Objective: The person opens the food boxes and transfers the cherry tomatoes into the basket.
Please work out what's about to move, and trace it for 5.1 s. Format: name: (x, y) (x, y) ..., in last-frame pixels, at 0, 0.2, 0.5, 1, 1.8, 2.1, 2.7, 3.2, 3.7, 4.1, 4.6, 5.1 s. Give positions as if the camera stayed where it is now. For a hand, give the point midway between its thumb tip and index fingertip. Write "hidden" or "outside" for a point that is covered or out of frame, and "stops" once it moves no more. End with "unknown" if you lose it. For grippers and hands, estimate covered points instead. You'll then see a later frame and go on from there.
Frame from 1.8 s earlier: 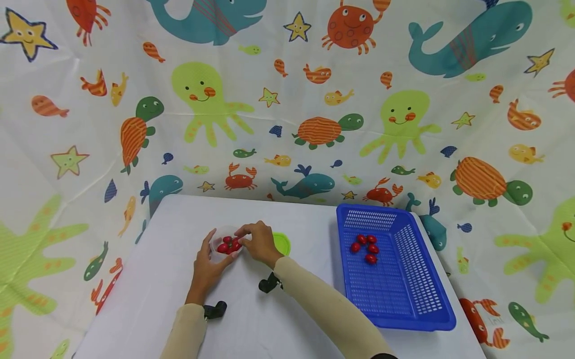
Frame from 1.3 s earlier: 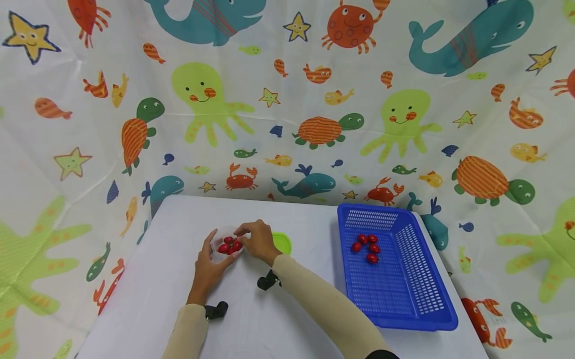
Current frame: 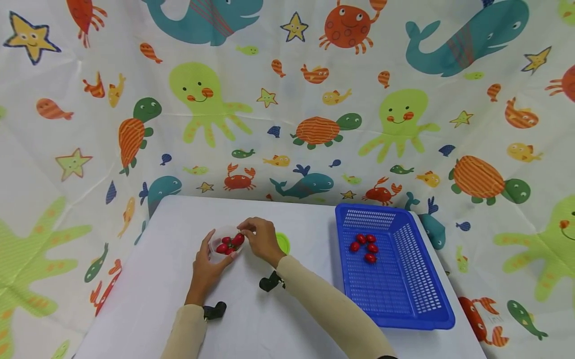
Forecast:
red cherry tomato: (238, 239) (242, 237) (249, 236) (263, 234) (294, 224) (305, 221) (334, 222) (351, 226) (359, 232) (362, 237) (361, 241) (362, 247)
right hand: (233, 230) (236, 229) (244, 227) (259, 224) (294, 214) (307, 211) (337, 214) (356, 218) (364, 226) (367, 232) (366, 237) (364, 240)

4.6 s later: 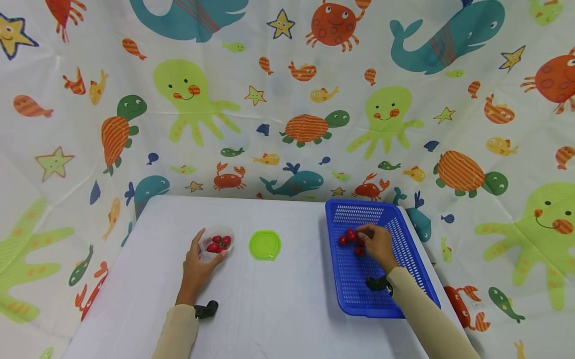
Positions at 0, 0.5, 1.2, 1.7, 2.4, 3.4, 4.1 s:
right hand: (355, 232) (354, 235) (334, 221) (317, 216) (294, 212) (268, 214) (249, 216)

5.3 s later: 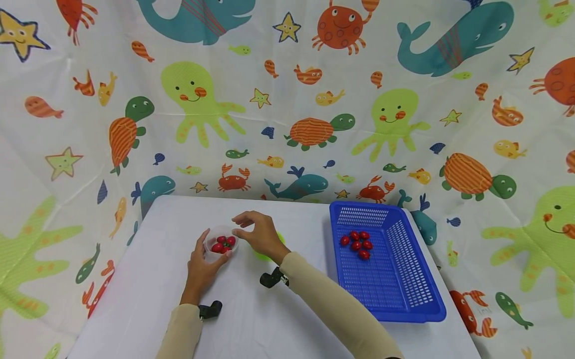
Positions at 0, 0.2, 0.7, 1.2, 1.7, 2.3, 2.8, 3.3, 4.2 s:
right hand: (227, 226) (223, 228) (216, 234) (212, 237) (212, 246) (207, 252) (209, 252) (208, 254) (212, 245)

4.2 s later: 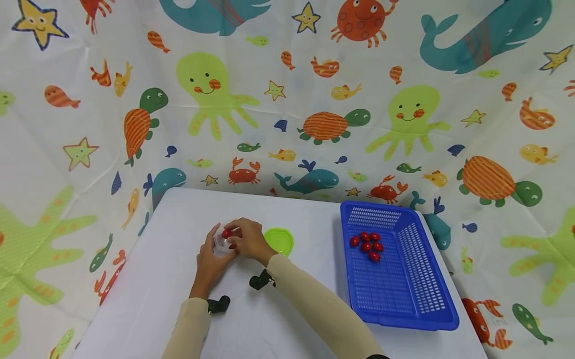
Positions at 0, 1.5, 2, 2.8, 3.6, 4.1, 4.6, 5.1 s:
red cherry tomato: (226, 233) (248, 225) (262, 223) (288, 219) (310, 215) (327, 216) (347, 216) (361, 222)
right hand: (220, 235) (241, 226) (255, 223) (280, 220) (304, 214) (321, 216) (341, 216) (356, 223)

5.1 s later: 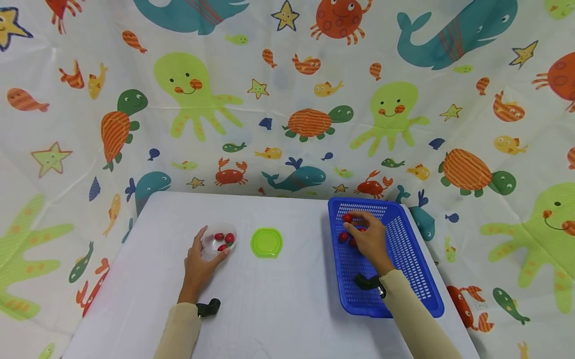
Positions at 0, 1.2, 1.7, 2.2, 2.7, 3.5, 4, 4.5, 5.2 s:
red cherry tomato: (348, 217) (348, 235) (349, 240) (349, 243) stops
right hand: (343, 218) (346, 237) (345, 243) (345, 245) (347, 238) (327, 219) (307, 219) (289, 221) (266, 223)

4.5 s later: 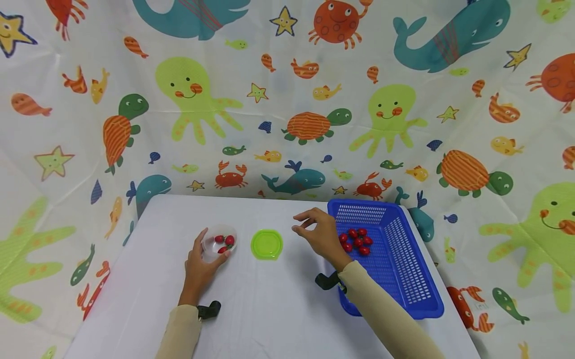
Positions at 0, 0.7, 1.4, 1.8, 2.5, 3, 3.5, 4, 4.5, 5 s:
right hand: (289, 223) (266, 225) (245, 230) (240, 232) (229, 234) (221, 234) (217, 233) (212, 233) (209, 235) (208, 237)

